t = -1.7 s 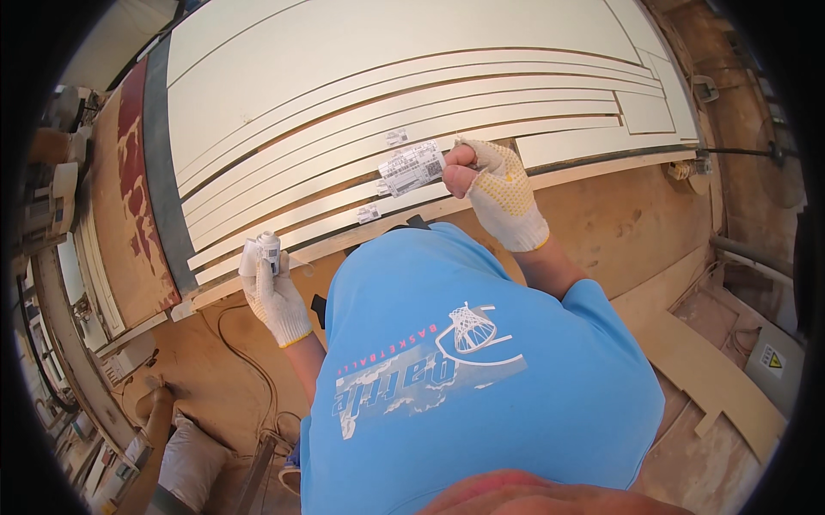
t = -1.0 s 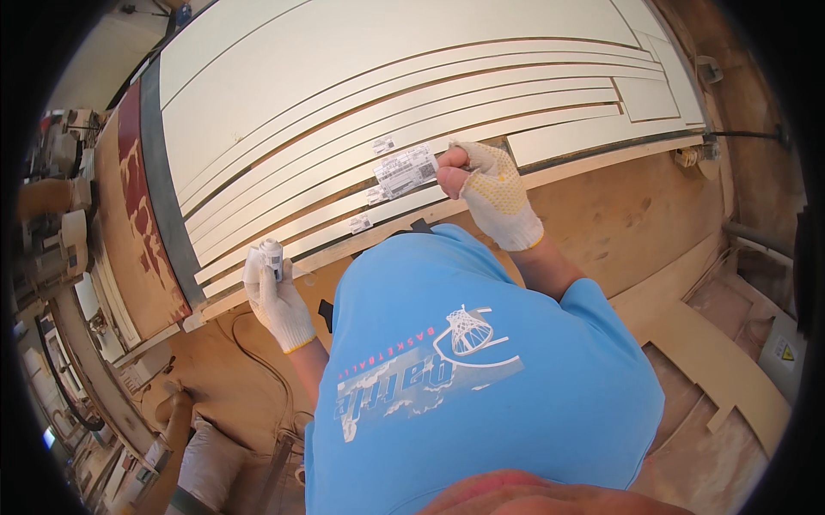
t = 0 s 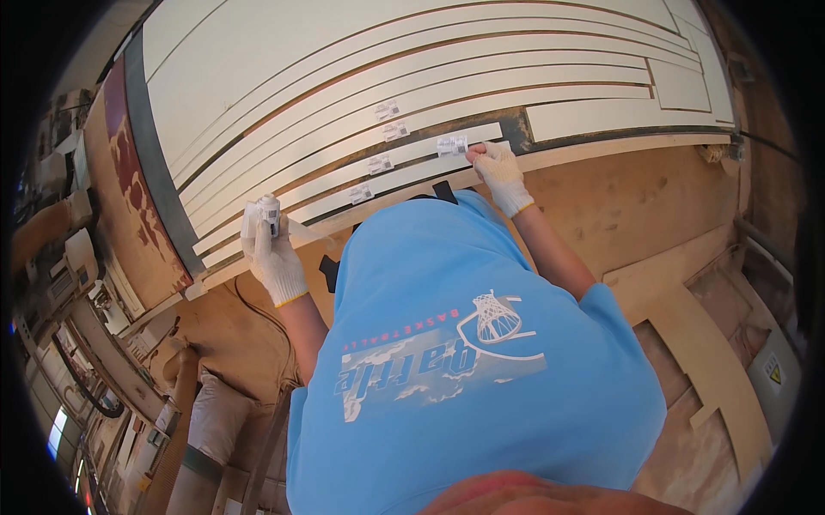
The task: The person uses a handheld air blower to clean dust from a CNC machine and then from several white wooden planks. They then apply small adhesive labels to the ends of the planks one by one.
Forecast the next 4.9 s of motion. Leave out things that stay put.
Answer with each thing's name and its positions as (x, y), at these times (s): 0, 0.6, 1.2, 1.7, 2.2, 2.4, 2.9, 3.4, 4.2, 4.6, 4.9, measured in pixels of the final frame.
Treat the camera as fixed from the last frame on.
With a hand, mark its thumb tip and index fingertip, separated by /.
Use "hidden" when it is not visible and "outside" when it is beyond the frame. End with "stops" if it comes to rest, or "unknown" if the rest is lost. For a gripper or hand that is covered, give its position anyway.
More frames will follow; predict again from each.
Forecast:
roll of white adhesive labels with trailing backing paper: (266, 214) (278, 231) (282, 242) (293, 221) (289, 201) (288, 201) (287, 205) (306, 175) (327, 124) stops
small white printed adhesive label: (452, 145) (425, 119) (409, 129) (431, 117) (436, 106) (436, 107) (443, 103) stops
left hand: (261, 219)/(253, 204) (274, 238)/(268, 224) (280, 239)/(282, 228) (287, 225)/(282, 213) (282, 205)/(280, 193) (281, 206)/(279, 195) (279, 209)/(277, 198) (298, 180)/(296, 171) (327, 126)/(322, 120) stops
right hand: (466, 152)/(466, 154) (436, 123)/(444, 123) (420, 129)/(427, 133) (441, 115)/(450, 121) (443, 106)/(452, 111) (442, 106)/(454, 111) (450, 88)/(462, 90) (477, 64)/(474, 52) (423, 111)/(427, 120) stops

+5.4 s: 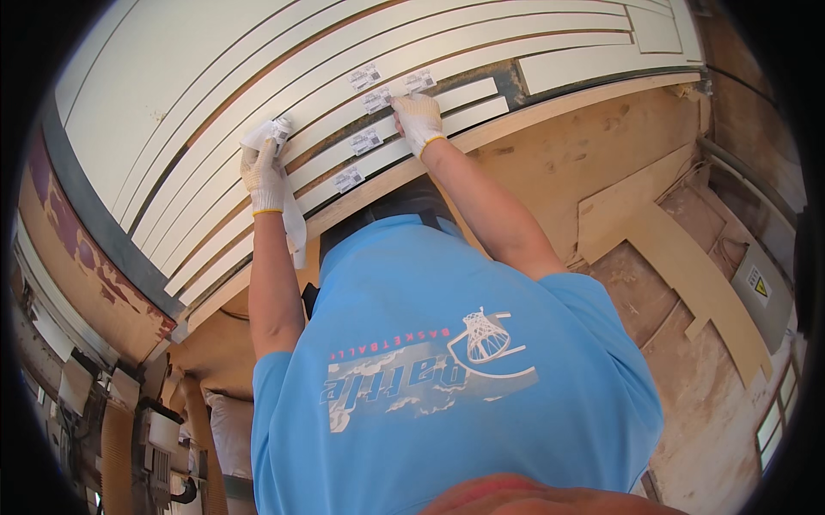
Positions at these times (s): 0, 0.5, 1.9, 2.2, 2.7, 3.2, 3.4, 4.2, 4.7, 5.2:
roll of white adhesive labels with trailing backing paper: (275, 131) (276, 129) (282, 124) (283, 128) (275, 129) (273, 131) (273, 131) (288, 115) (274, 132) (271, 180)
left hand: (271, 139)/(265, 126) (272, 136)/(268, 124) (278, 127)/(275, 115) (274, 135)/(271, 121) (269, 136)/(266, 124) (269, 136)/(264, 125) (268, 137)/(265, 126) (277, 127)/(275, 114) (267, 137)/(265, 125) (264, 191)/(265, 174)
right hand: (388, 99)/(393, 108) (390, 94)/(396, 107) (444, 85)/(443, 84) (439, 81)/(443, 88) (429, 82)/(437, 91) (429, 84)/(436, 91) (429, 84)/(435, 92) (446, 81)/(446, 90) (433, 81)/(434, 89) (433, 96)/(435, 105)

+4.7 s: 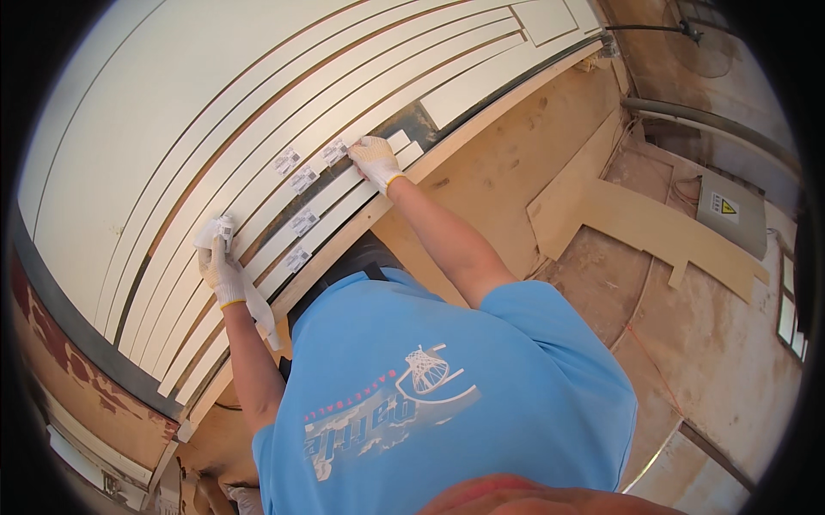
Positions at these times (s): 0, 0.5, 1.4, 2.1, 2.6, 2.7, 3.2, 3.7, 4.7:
roll of white adhesive labels with trailing backing paper: (219, 232) (226, 276) (174, 362) (170, 378) (168, 353) (170, 354) (171, 355) (172, 363) (173, 354)
left hand: (214, 238)/(211, 226) (222, 287)/(220, 271) (159, 357)/(156, 363) (159, 364)/(165, 370) (156, 351)/(161, 353) (157, 351)/(162, 353) (159, 354)/(162, 352) (159, 359)/(164, 357) (159, 354)/(162, 350)
right hand: (348, 150)/(350, 157) (349, 165)/(353, 172) (350, 148)/(355, 163) (342, 158)/(344, 170) (333, 152)/(339, 155) (334, 155)/(340, 157) (335, 156)/(340, 161) (329, 158)/(335, 164) (335, 154)/(343, 157)

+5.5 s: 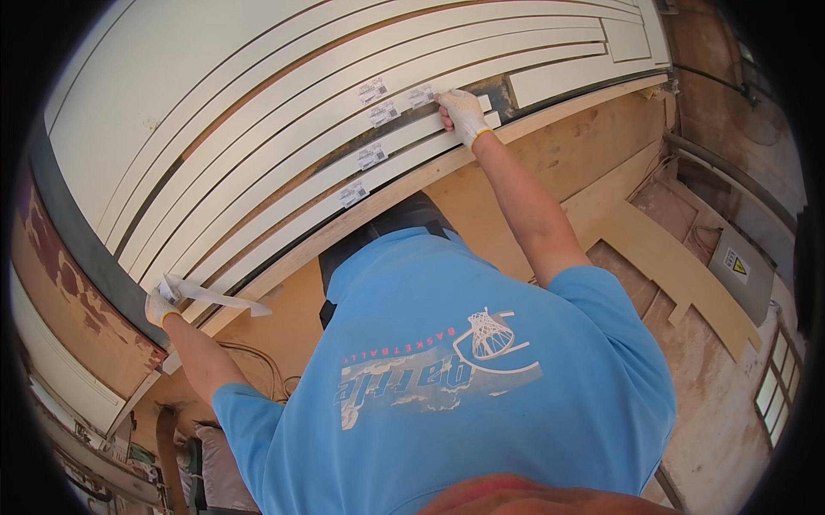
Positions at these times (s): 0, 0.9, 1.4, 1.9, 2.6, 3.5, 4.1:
roll of white adhesive labels with trailing backing paper: (170, 288) (170, 289) (170, 286) (169, 294) (170, 281) (197, 262) (305, 187)
left hand: (154, 287)/(156, 284) (154, 289)/(157, 288) (153, 285)/(155, 282) (157, 288)/(158, 289) (155, 277)/(154, 277) (168, 262)/(161, 267) (306, 158)/(307, 165)
right hand: (433, 96)/(439, 103) (432, 96)/(438, 103) (430, 96)/(438, 102) (440, 93)/(445, 102) (445, 92)/(441, 97) (424, 90)/(421, 93) (440, 91)/(436, 97)

